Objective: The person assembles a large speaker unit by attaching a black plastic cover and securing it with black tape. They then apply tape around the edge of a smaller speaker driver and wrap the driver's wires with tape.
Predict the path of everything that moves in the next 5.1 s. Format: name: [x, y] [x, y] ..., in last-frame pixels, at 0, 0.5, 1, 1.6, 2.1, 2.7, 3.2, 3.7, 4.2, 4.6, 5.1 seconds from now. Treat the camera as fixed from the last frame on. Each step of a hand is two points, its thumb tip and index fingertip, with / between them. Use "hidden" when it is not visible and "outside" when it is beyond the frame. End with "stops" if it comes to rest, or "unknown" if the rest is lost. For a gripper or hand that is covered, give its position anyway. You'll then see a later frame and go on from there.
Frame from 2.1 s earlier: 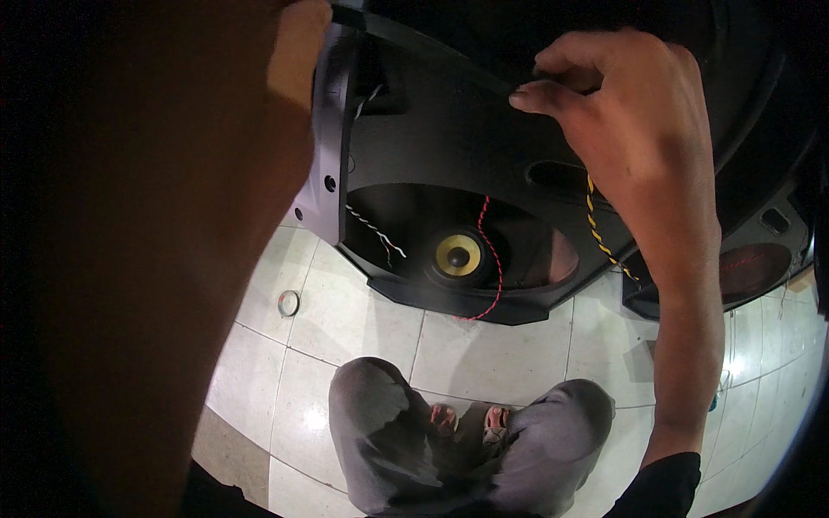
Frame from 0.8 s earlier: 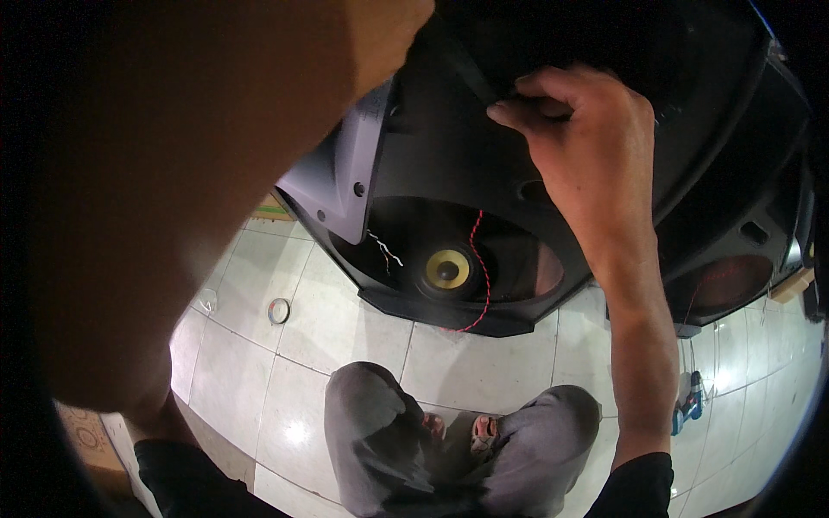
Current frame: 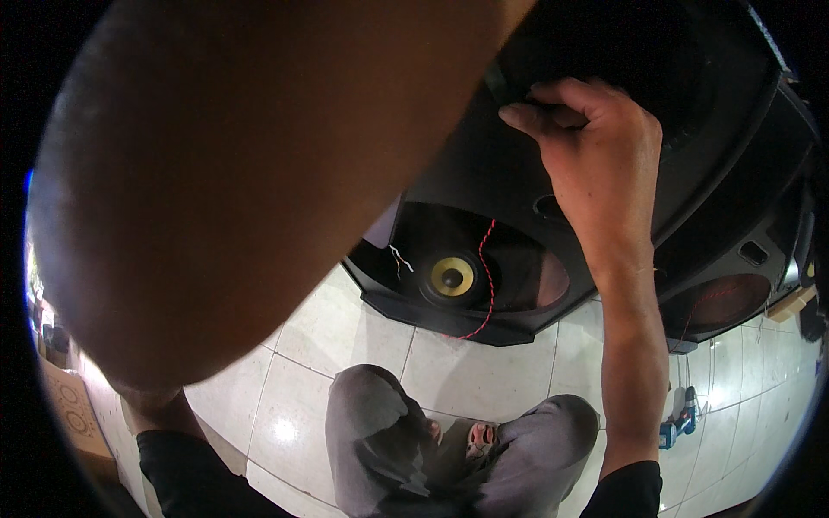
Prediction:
roll of black foam tape: hidden hidden hidden hidden hidden hidden outside [330, 1] outside outside [465, 173]
left hand: [418, 14]/outside [439, 8]/outside [445, 8]/outside [478, 7]/outside [495, 19]/outside outside outside outside [539, 51]/outside [508, 44]/outside [487, 103]/[491, 38]
right hand: [525, 109]/[533, 105] [512, 106]/[531, 96] [518, 101]/[526, 95] [518, 93]/[525, 90] [510, 86]/[523, 87] [500, 74]/[512, 60] [501, 66]/[517, 79] [498, 53]/[512, 64] [493, 54]/[511, 64] [497, 76]/[513, 59] [679, 104]/[711, 102]

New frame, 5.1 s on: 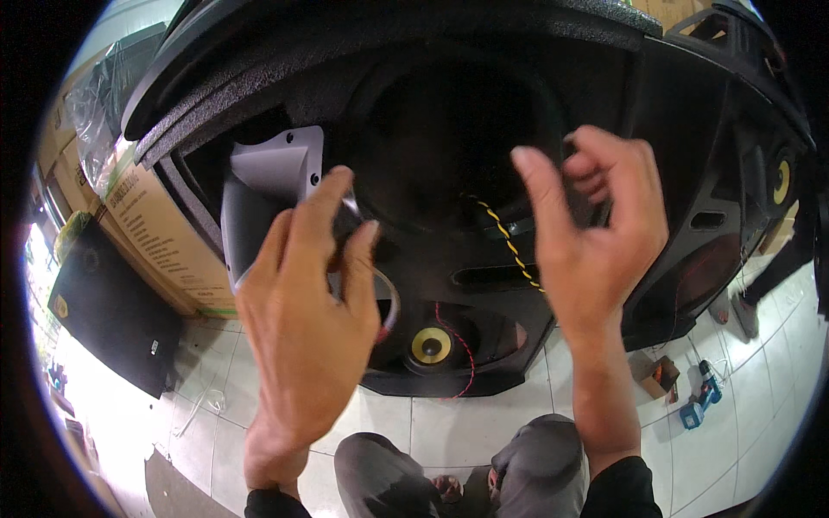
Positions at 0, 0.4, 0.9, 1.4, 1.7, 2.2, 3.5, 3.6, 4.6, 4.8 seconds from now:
roll of black foam tape: [356, 291] [364, 290] [373, 287] [377, 281] [379, 278] [377, 278] [380, 295] [380, 286] [409, 295] [422, 300]
left hand: [361, 235]/[348, 186] [492, 91]/[475, 63] [480, 72]/[477, 53] [471, 68]/[446, 60] [457, 66]/[427, 66] [457, 62]/[427, 67] [431, 74]/[407, 77] [431, 71]/[407, 74] [397, 299]/[403, 255] [395, 298]/[404, 252]
right hand: [519, 162]/[549, 144] [540, 108]/[572, 92] [547, 95]/[577, 88] [545, 93]/[571, 90] [536, 91]/[566, 88] [538, 86]/[564, 84] [533, 112]/[550, 99] [533, 111]/[550, 97] [625, 268]/[641, 240] [623, 276]/[637, 252]

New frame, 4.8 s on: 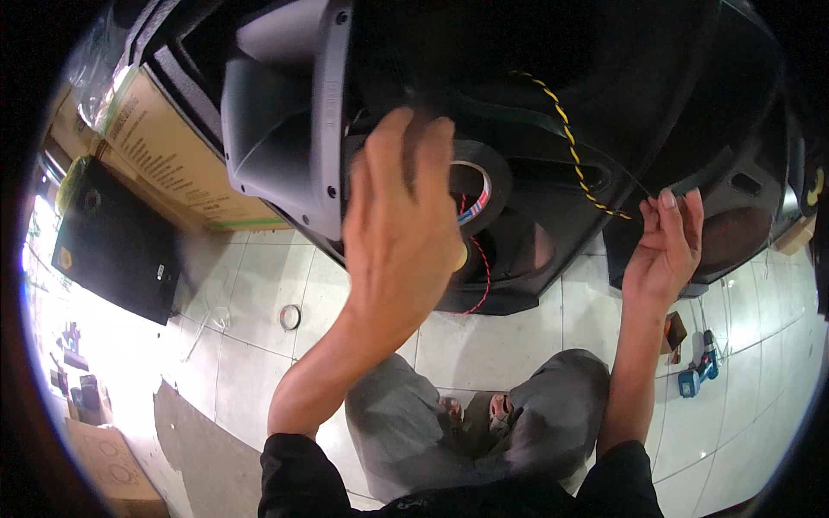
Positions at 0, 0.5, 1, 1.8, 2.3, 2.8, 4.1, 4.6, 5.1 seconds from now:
roll of black foam tape: [456, 188] [476, 266] [497, 421] [521, 389] [522, 373] [531, 358] [520, 347] stops
small speaker driver with yellow cone: [457, 256] [457, 256] [457, 256] [457, 256] [448, 256] [422, 294] [469, 402] [467, 411] [470, 412]
left hand: [423, 185]/[440, 127] [434, 254]/[443, 193] [492, 408]/[515, 368] [446, 296]/[450, 287] [433, 253]/[441, 244] [413, 262]/[426, 254] [460, 367]/[471, 351] [465, 367]/[470, 354] [465, 364]/[462, 358]
right hand: [671, 207]/[686, 186] [671, 212]/[687, 198] [708, 223]/[716, 210] [723, 360]/[721, 344] [685, 452]/[684, 442] [681, 356]/[674, 353] [526, 402]/[535, 397] [517, 379]/[527, 376] [513, 372]/[525, 374]

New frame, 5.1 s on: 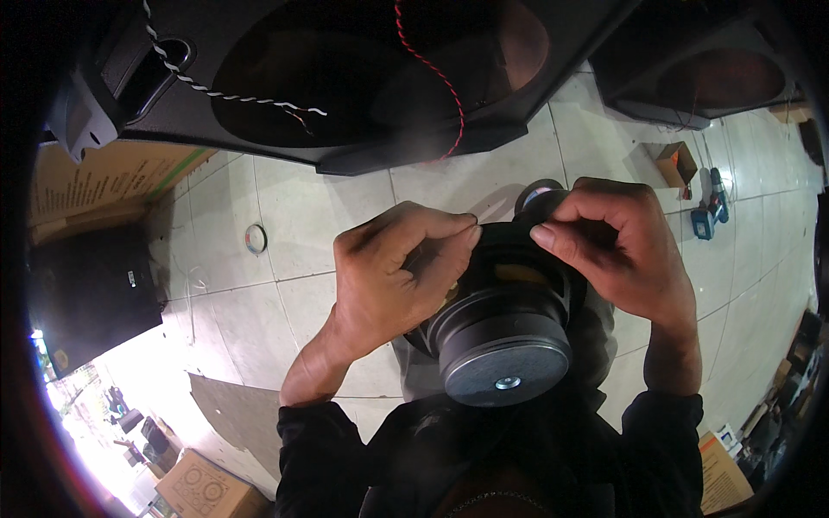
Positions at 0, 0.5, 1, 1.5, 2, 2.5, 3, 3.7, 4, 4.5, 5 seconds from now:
roll of black foam tape: [540, 203] [546, 199] [555, 191] [567, 184] hidden hidden hidden hidden hidden hidden hidden
small speaker driver with yellow cone: [496, 317] [497, 314] [498, 312] [501, 312] [510, 314] [507, 312] [495, 308] [505, 313] [474, 302] [479, 302] [485, 307]
left hand: [467, 237]/[459, 230] [467, 228]/[461, 224] [487, 222]/[487, 219] [514, 231]/[511, 216] [527, 231]/[526, 221] [507, 226]/[505, 218] [463, 230]/[461, 225] [515, 223]/[510, 223] [422, 223]/[433, 210] [456, 219]/[456, 208] [478, 220]/[477, 212]
right hand: [540, 236]/[557, 236] [536, 238]/[554, 241] [540, 242]/[555, 251] [565, 260]/[580, 257] [560, 263]/[569, 261] [559, 252]/[573, 258] [556, 251]/[574, 258] [561, 252]/[576, 241] [524, 249]/[533, 233] [524, 229]/[537, 225] [538, 238]/[544, 233]

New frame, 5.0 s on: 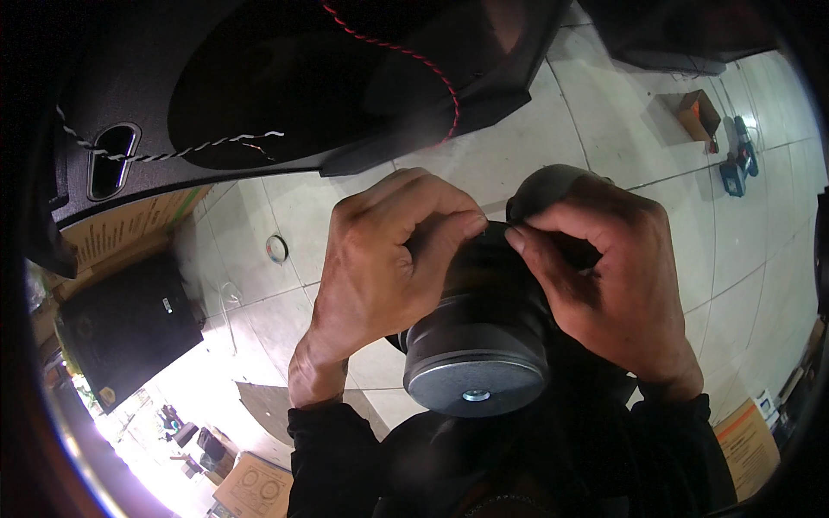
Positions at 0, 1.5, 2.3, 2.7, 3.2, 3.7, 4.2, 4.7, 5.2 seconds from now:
roll of black foam tape: hidden hidden hidden [446, 174] [538, 161] [487, 166] [533, 153] [509, 161] [450, 193]
small speaker driver with yellow cone: [477, 324] [475, 332] [478, 327] [482, 331] [486, 332] [487, 336] [494, 338] [492, 331] [484, 322]
left hand: [463, 224]/[460, 216] [485, 237]/[502, 230] [429, 245]/[429, 239] [432, 245]/[445, 233] [441, 245]/[457, 233] [474, 243]/[475, 238] [493, 247]/[498, 236] [461, 243]/[463, 236] [441, 251]/[445, 233]
right hand: [534, 238]/[541, 232] [538, 254]/[548, 241] [495, 241]/[508, 228] [542, 239]/[558, 230] [543, 252]/[559, 239] [546, 261]/[560, 257] [548, 251]/[572, 246] [564, 242]/[567, 218] [530, 221]/[530, 195]

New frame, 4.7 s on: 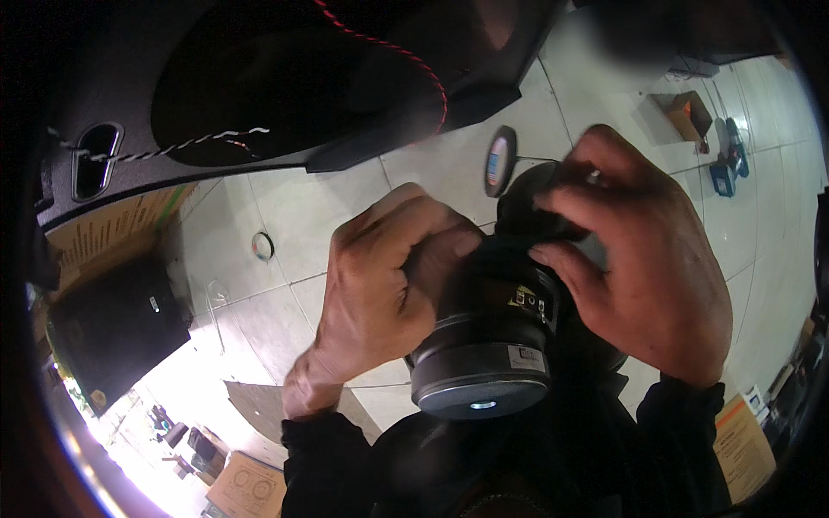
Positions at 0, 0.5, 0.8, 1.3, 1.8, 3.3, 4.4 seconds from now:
roll of black foam tape: [500, 161] [438, 193] [414, 199] [469, 166] [504, 168] [566, 153] hidden
left hand: [450, 244]/[452, 237] [429, 252]/[434, 234] [427, 249]/[434, 231] [443, 246]/[447, 229] [435, 242]/[434, 231] [490, 244]/[486, 238] [439, 243]/[442, 238]
right hand: [555, 244]/[558, 219] [521, 222]/[522, 196] [524, 229]/[529, 204] [528, 246]/[552, 241] [523, 243]/[550, 248] [561, 274]/[578, 277] [531, 245]/[552, 241]

